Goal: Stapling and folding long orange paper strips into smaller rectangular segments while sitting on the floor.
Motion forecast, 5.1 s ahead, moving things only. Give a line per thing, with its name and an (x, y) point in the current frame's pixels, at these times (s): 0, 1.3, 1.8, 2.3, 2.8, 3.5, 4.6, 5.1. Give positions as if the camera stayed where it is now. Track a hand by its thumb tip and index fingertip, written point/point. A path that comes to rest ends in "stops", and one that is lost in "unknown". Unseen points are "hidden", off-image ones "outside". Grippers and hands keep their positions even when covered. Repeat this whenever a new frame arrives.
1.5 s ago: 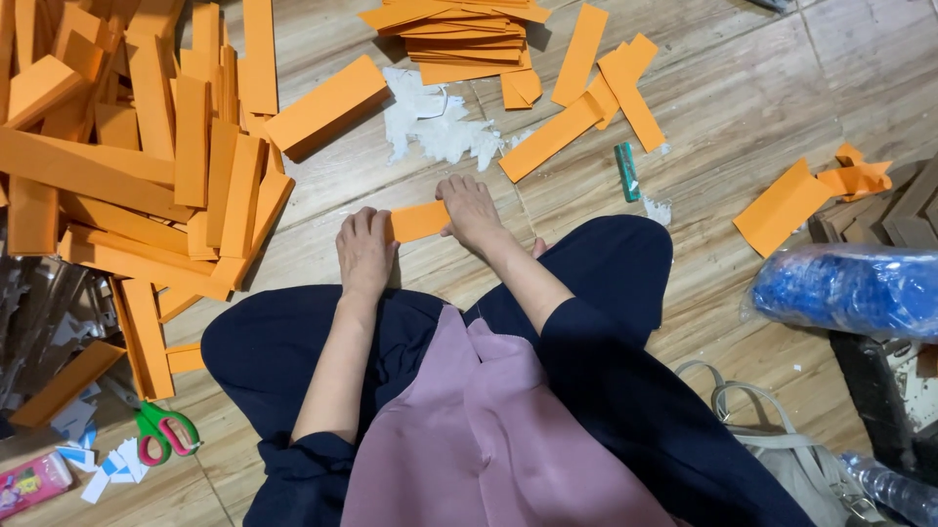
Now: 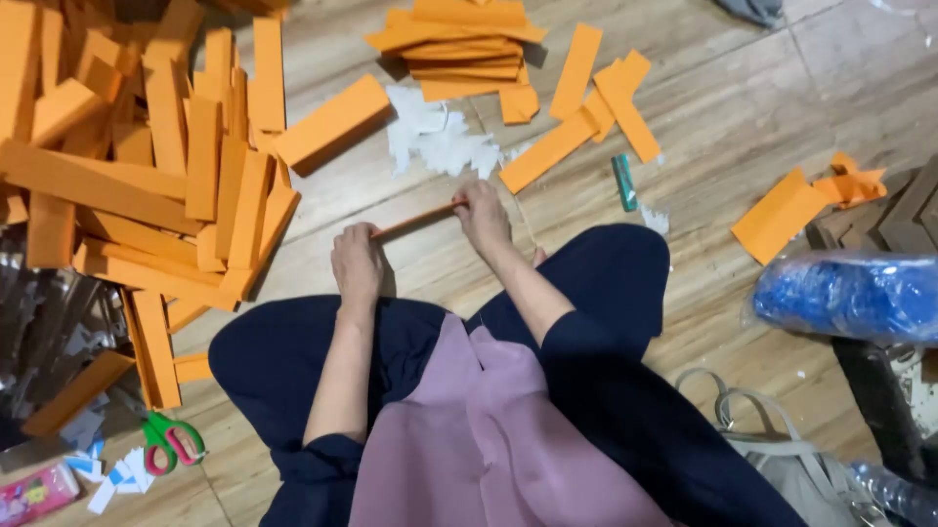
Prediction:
left hand: (372, 246)/(376, 240) (373, 247)/(374, 241) (373, 245)/(374, 239) (372, 246)/(374, 240) (372, 246)/(374, 239) (363, 234)/(356, 235) (384, 219)/(383, 230) (395, 238)/(395, 240)
right hand: (459, 215)/(458, 206) (453, 217)/(454, 209) (452, 216)/(454, 208) (453, 216)/(454, 207) (451, 217)/(454, 207) (458, 199)/(459, 199) (466, 185)/(463, 177) (412, 235)/(416, 233)

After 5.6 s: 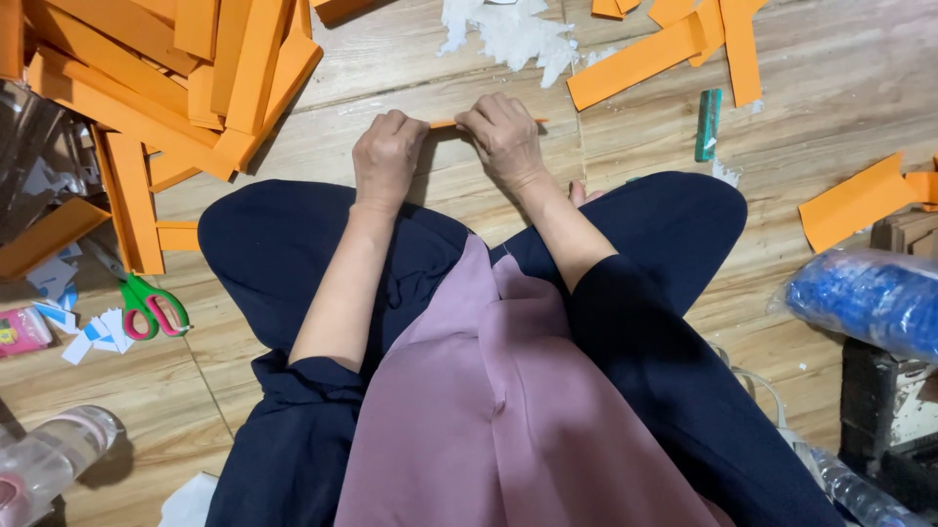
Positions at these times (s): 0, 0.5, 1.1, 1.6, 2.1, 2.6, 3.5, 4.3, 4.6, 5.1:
orange paper strip: (466, 124) (472, 113) (470, 134) (436, 142) (441, 143) (450, 143) (388, 84) (479, 108) stops
left hand: (424, 127)/(421, 134) (421, 134)/(419, 145) (427, 160)/(429, 147) (482, 124)/(462, 129) (476, 132)/(460, 127) (480, 136)/(461, 127) (381, 125)/(375, 132) (428, 129)/(425, 102) (427, 134)/(437, 122) (422, 129)/(421, 118)
right hand: (451, 126)/(462, 124) (457, 131)/(472, 131) (509, 138)/(517, 129) (479, 123)/(474, 124) (482, 126)/(476, 123) (486, 120)/(480, 123) outside (515, 108)/(519, 99) (515, 120)/(515, 105) (523, 117)/(537, 95)

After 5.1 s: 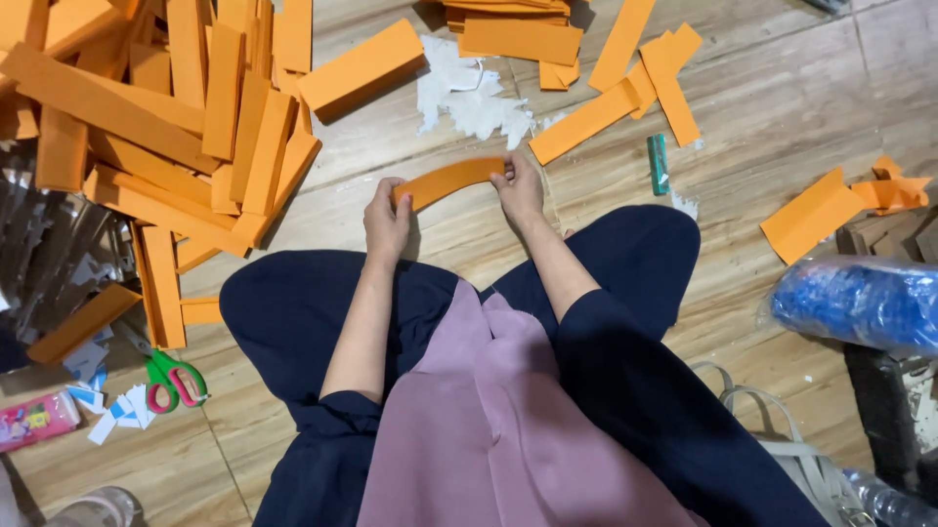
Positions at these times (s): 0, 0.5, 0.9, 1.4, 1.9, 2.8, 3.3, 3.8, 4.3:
orange paper strip: (451, 177) (446, 209) (462, 200) (452, 181) (453, 182) (450, 189) (448, 187) stops
left hand: (406, 197)/(404, 188) (413, 213)/(415, 207) (431, 210)/(431, 207) (415, 198)/(413, 205) (422, 210)/(417, 214) (415, 207)/(415, 210) (415, 211)/(399, 208) (478, 242)/(464, 185) (486, 237)/(467, 177)
right hand: (492, 179)/(501, 160) (453, 215)/(458, 210) (466, 199)/(460, 196) (449, 182)/(460, 188) (448, 198)/(459, 198) (454, 193)/(457, 190) (452, 196)/(456, 192) (461, 194)/(458, 191) (477, 191)/(484, 187)

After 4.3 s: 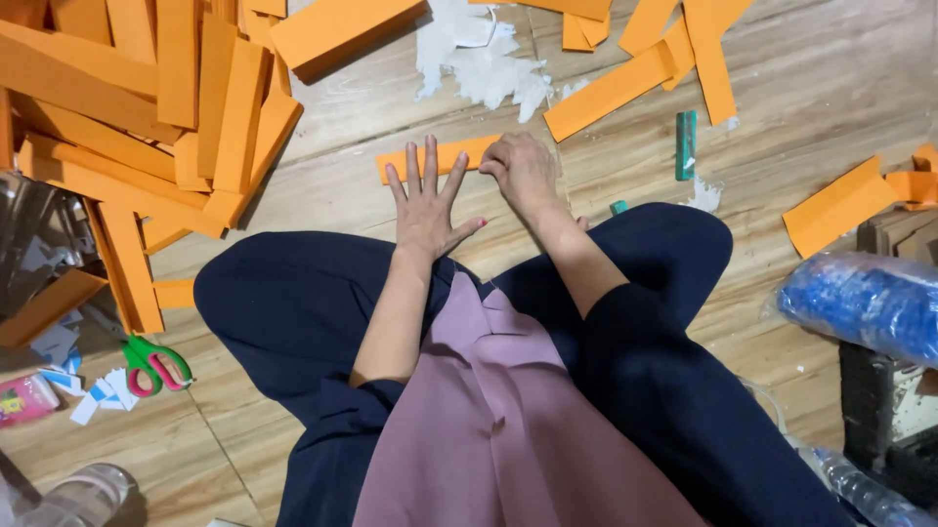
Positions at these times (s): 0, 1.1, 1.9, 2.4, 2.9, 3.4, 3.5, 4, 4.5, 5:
left hand: (486, 224)/(467, 155) (491, 220)/(483, 157) (470, 237)/(473, 203) (451, 240)/(452, 221) (487, 261)/(490, 239) (480, 254)/(483, 239) (486, 260)/(489, 241) (509, 307)/(506, 290) (507, 306)/(508, 286) (468, 301)/(476, 293)
right hand: (478, 170)/(486, 166) (565, 120)/(519, 140) (586, 215)/(529, 192) (745, 248)/(760, 246) (716, 295)/(731, 277) (773, 293)/(757, 266) (703, 305)/(678, 271) (529, 333)/(506, 302) (528, 334)/(509, 306) (492, 336)/(475, 309)

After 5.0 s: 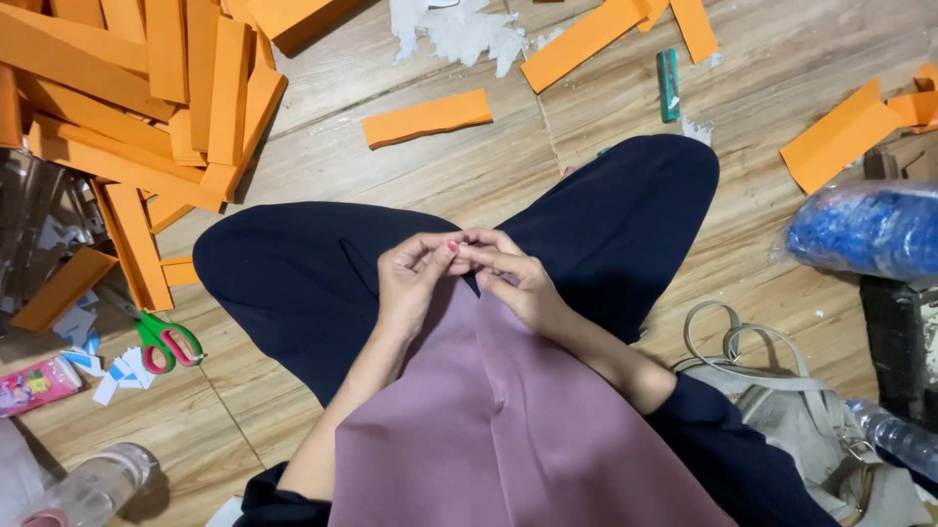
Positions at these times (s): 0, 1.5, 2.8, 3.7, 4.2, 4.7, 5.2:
creased orange paper strip: hidden hidden (462, 225) (447, 215) (427, 215) (512, 205) (781, 131)
left hand: (453, 240)/(461, 233) (411, 149)/(409, 150) (445, 236)/(451, 234) (437, 220)/(446, 220) (432, 214)/(445, 210) (488, 222)/(506, 198) (411, 171)/(410, 153)
right hand: (478, 272)/(459, 245) (449, 123)/(448, 125) (463, 264)/(468, 261) (460, 260)/(453, 246) (450, 278)/(438, 249) (502, 230)/(499, 227) (847, 135)/(915, 116)

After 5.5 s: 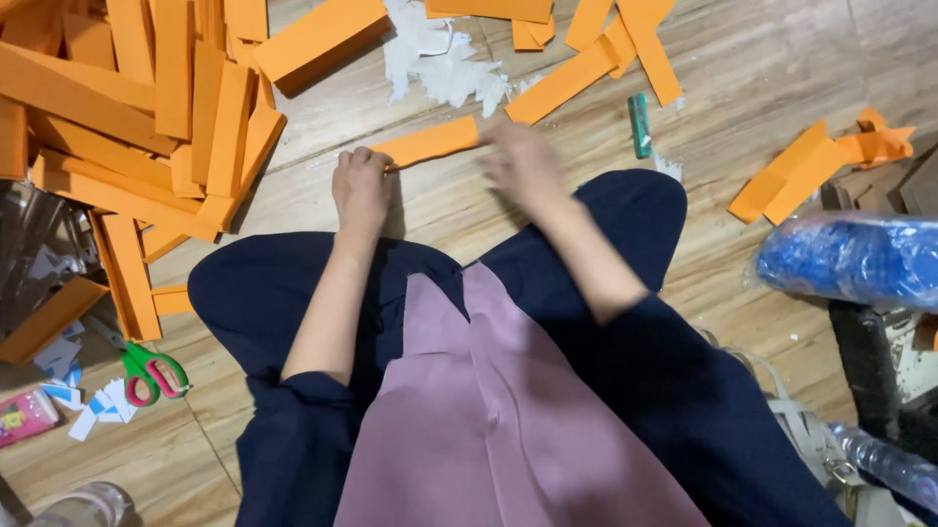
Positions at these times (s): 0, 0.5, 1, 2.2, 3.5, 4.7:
orange paper strip: (422, 143) (408, 143) (408, 149) (417, 144) (414, 146) (401, 151)
left hand: (394, 181)/(388, 169) (386, 174)/(384, 174) (383, 180)/(368, 173) (467, 206)/(446, 147) (380, 181)/(374, 160) (434, 187)/(411, 128)
right hand: (486, 158)/(485, 141) (415, 161)/(423, 160) (416, 162)/(423, 160) (471, 147)/(473, 144) (459, 165)/(459, 149) (425, 201)/(444, 201)

